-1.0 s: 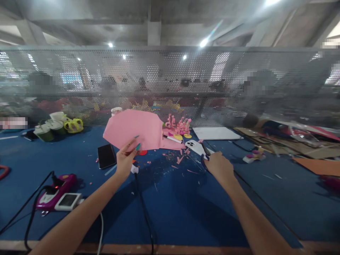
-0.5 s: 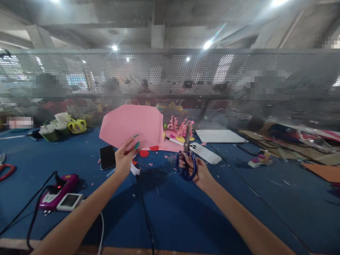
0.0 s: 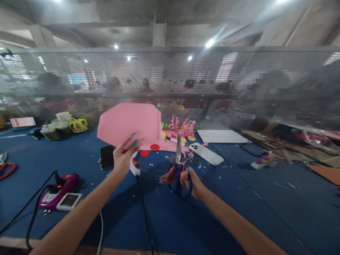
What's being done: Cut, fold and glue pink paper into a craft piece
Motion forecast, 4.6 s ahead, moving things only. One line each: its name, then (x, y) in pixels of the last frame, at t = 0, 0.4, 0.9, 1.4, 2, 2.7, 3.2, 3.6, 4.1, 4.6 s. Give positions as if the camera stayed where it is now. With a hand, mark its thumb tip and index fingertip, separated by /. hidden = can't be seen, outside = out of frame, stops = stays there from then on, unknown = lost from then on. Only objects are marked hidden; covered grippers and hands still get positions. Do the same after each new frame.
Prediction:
pink polygon paper sheet: (131, 125) (130, 124) (131, 123) (140, 128) (142, 128) (144, 130) (144, 130) (151, 134) (151, 136) (154, 138)
blue-handled scissors: (180, 170) (186, 171) (178, 175) (180, 173) (181, 172) (183, 170) (182, 169) (185, 168) (185, 167) (187, 165)
left hand: (137, 145)/(131, 137) (136, 144)/(130, 135) (136, 143)/(130, 135) (142, 148)/(137, 140) (144, 152)/(140, 143) (148, 156)/(144, 147) (149, 157)/(145, 147) (154, 161)/(150, 151) (155, 162)/(152, 152) (158, 164)/(155, 154)
right hand: (180, 173)/(172, 174) (183, 163)/(175, 173) (169, 165)/(172, 177) (172, 164)/(175, 177) (174, 163)/(178, 177) (176, 163)/(177, 175) (177, 163)/(179, 175) (178, 159)/(179, 172) stops

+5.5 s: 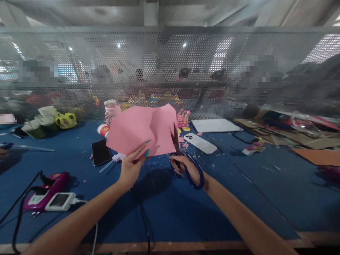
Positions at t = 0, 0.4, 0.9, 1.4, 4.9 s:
pink polygon paper sheet: (143, 131) (142, 128) (142, 128) (149, 132) (151, 140)
blue-handled scissors: (182, 159) (187, 160) (185, 159) (188, 153) (193, 147)
left hand: (148, 154)/(146, 145) (140, 152)/(142, 144) (144, 152)/(144, 144) (150, 155)/(148, 145) (156, 161)/(155, 150)
right hand: (172, 154)/(173, 163) (178, 151)/(181, 168) (176, 150)/(178, 164) (176, 148)/(179, 160) (184, 144)/(186, 153)

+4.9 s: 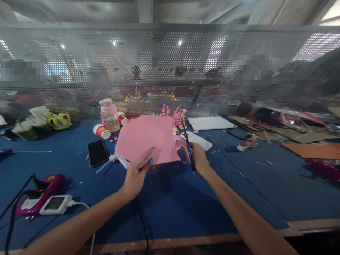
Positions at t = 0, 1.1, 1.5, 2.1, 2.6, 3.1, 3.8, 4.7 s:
pink polygon paper sheet: (147, 140) (153, 160) (155, 162) (155, 163) (162, 172) (163, 173) (162, 170) (182, 224)
blue-handled scissors: (189, 145) (199, 148) (203, 157) stops
pink paper offcut: (178, 144) (178, 144) (178, 144) (178, 144) (178, 144) (175, 151) hidden (185, 139)
left hand: (153, 161)/(152, 150) (165, 191)/(177, 174) (158, 184)/(159, 161) (160, 184)/(160, 163) (173, 197)/(172, 169) (156, 165)/(151, 144) (150, 157)/(146, 144) (164, 207)/(176, 206)
right hand: (180, 142)/(182, 151) (197, 151)/(203, 149) (190, 146)/(192, 145) (187, 151)/(190, 150) (194, 140)/(189, 146) (181, 145)/(179, 152) unknown

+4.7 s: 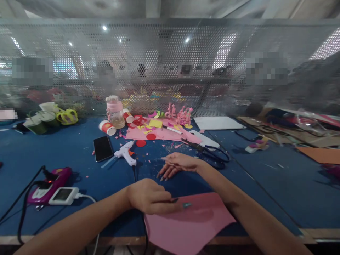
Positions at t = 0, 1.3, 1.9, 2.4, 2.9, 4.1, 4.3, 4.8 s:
pink polygon paper sheet: (187, 221) (184, 208) (163, 180) (163, 180) (163, 180) (163, 180) (162, 186) (162, 190)
white hot glue gun: (125, 152) (125, 152) (120, 152) (126, 139) (142, 138) (187, 134) (183, 138) (175, 142)
left hand: (169, 204)/(181, 204) (163, 186)/(177, 182) (142, 155)/(138, 141) (130, 149)/(123, 136) (145, 150)/(136, 138) (175, 221)/(183, 181) (177, 216)/(182, 179) (171, 190)/(172, 164)
right hand: (161, 157)/(164, 165) (173, 135)/(170, 142) (174, 141)/(174, 149) (161, 160)/(154, 152) (166, 151)/(167, 152) (183, 140)/(188, 138) (180, 145)/(184, 141) (176, 149)/(180, 146)

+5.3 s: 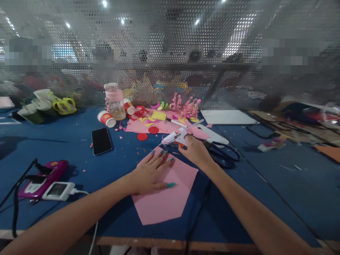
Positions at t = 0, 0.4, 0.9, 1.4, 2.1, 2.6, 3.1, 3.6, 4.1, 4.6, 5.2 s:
white hot glue gun: (177, 137) (177, 137) (177, 138) (177, 137) (176, 137) (188, 131) (186, 129) (184, 125) (185, 125) (177, 131) (169, 140)
right hand: (181, 145)/(182, 141) (181, 145)/(182, 142) (181, 144)/(181, 141) (181, 144)/(181, 141) (181, 144)/(181, 140) (185, 131)/(184, 141) (188, 133)/(182, 136) (183, 133)/(185, 134) (178, 138)/(183, 134) (170, 144)/(174, 141) (163, 150)/(166, 148)

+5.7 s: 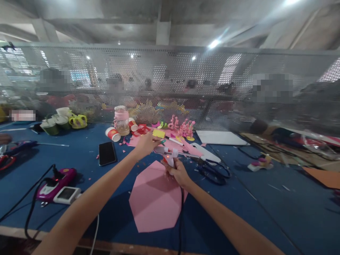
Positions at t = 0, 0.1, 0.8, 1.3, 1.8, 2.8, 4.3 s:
white hot glue gun: (168, 154) (169, 153) (174, 148) (173, 149) (174, 149) (173, 150) (171, 155)
left hand: (160, 142)/(161, 145) (161, 140)/(161, 145) (166, 133)/(169, 134) (135, 129)/(139, 128) (154, 134)/(150, 136) (159, 147)/(156, 146) (156, 143)/(158, 144)
right hand: (161, 163)/(165, 161) (162, 161)/(166, 160) (170, 156)/(170, 158) (170, 156)/(172, 164) (171, 156)/(172, 163) (170, 158)/(172, 163) (165, 159)/(168, 163)

